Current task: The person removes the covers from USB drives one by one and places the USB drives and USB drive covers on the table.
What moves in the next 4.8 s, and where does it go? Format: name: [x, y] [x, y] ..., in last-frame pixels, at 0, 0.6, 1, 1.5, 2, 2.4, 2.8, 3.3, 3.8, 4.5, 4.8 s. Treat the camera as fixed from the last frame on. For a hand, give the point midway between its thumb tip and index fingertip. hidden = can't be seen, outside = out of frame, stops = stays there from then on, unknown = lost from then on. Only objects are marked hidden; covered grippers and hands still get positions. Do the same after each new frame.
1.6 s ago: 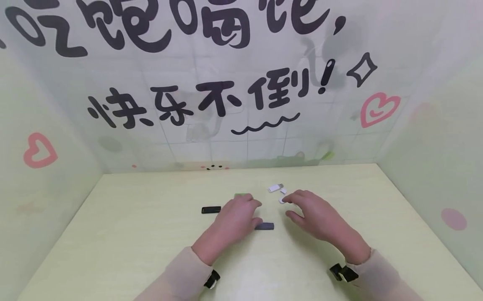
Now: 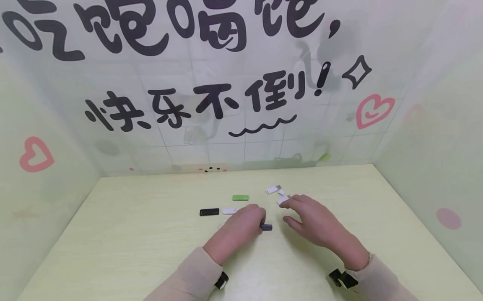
gray USB drive: [263, 227] [259, 221] [251, 215] [245, 211] [246, 210] [247, 211] [247, 210] [249, 210] stops
gray USB cap: [269, 227] [266, 221] [258, 213] [253, 209] [253, 209] stops
left hand: [253, 229] [250, 222] [243, 217] [238, 213] [238, 212] [240, 212] [242, 213] [243, 213] stops
right hand: [276, 213] [271, 211] [263, 209] [250, 209] [247, 210] [246, 212] [246, 213] [246, 213] [248, 215] stops

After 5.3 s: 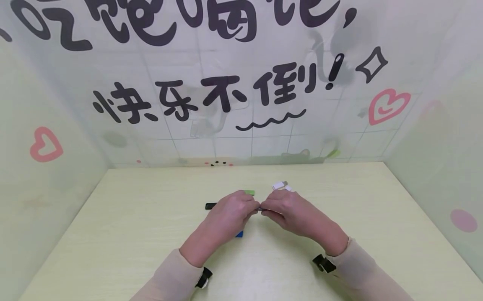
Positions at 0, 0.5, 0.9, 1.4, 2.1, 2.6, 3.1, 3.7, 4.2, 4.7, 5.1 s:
gray USB drive: [257, 208] [257, 209] [258, 208] [257, 207] [257, 207] [257, 207] [257, 207] [255, 202] [254, 198] [268, 196] [283, 197]
gray USB cap: [263, 209] [263, 209] [264, 209] [264, 207] [265, 207] [265, 207] [266, 207] [270, 204] [279, 199] [295, 199] [307, 200]
left hand: [251, 212] [251, 212] [251, 212] [251, 209] [251, 209] [251, 210] [249, 209] [247, 204] [248, 199] [261, 197] [277, 199]
right hand: [255, 213] [256, 213] [256, 213] [256, 211] [256, 211] [257, 211] [256, 210] [259, 208] [270, 204] [287, 203] [297, 205]

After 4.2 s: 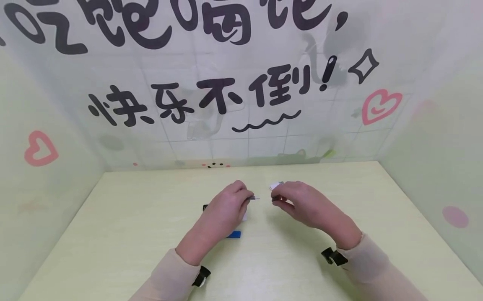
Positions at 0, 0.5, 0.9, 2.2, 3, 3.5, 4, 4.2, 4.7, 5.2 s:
gray USB drive: [251, 198] [265, 196] [279, 196] [304, 206] stops
gray USB cap: [275, 199] [291, 198] [303, 200] [315, 205] [316, 206] [313, 207] [313, 210] stops
left hand: [245, 199] [258, 197] [273, 199] [295, 208] [288, 202] [270, 198] [242, 205] [232, 207] [220, 210] [214, 206]
right hand: [267, 204] [283, 203] [293, 204] [306, 208] [308, 210] [306, 210] [306, 212] [305, 211] [304, 210] [304, 206]

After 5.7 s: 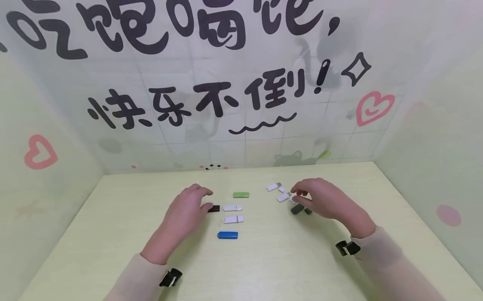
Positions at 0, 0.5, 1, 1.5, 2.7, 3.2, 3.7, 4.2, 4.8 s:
black USB drive: [211, 209] [211, 209] [212, 209] [210, 208] [227, 202] [238, 201] stops
black USB cap: [217, 208] [217, 208] [218, 209] [216, 208] [235, 200] [246, 201] stops
left hand: [205, 201] [205, 203] [204, 208] [203, 210] [220, 204] [231, 204] [235, 205] stops
right hand: [286, 198] [269, 199] [259, 203] [258, 203] [248, 200] [241, 201] [241, 204] stops

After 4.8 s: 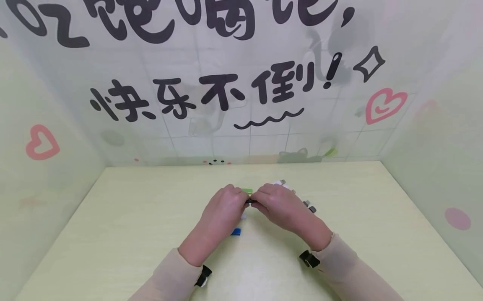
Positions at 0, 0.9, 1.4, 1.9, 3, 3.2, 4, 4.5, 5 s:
black USB drive: [248, 201] [250, 202] [250, 203] [249, 202] [247, 197] [247, 197] [249, 193] [259, 188] [266, 189]
black USB cap: [253, 201] [253, 202] [254, 203] [255, 203] [259, 197] [262, 195] [275, 187] [284, 190] [290, 194]
left hand: [241, 204] [242, 204] [241, 205] [241, 204] [240, 200] [240, 199] [240, 195] [250, 191] [256, 190]
right hand: [245, 203] [247, 206] [247, 207] [248, 207] [250, 201] [252, 199] [267, 191] [275, 194] [280, 197]

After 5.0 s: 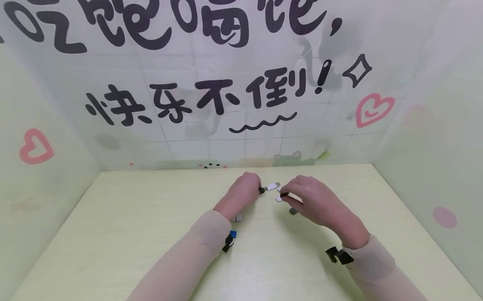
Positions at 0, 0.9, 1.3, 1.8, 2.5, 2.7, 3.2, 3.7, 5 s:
black USB cap: [284, 195] [284, 196] [277, 195] [268, 193] [262, 196] stops
left hand: [251, 192] [243, 189] [245, 186] [232, 188] [219, 195] [218, 195] [217, 195] [217, 195] [221, 184]
right hand: [274, 198] [274, 201] [270, 199] [261, 195] [256, 196] [255, 196] [255, 196] [255, 196] [263, 190]

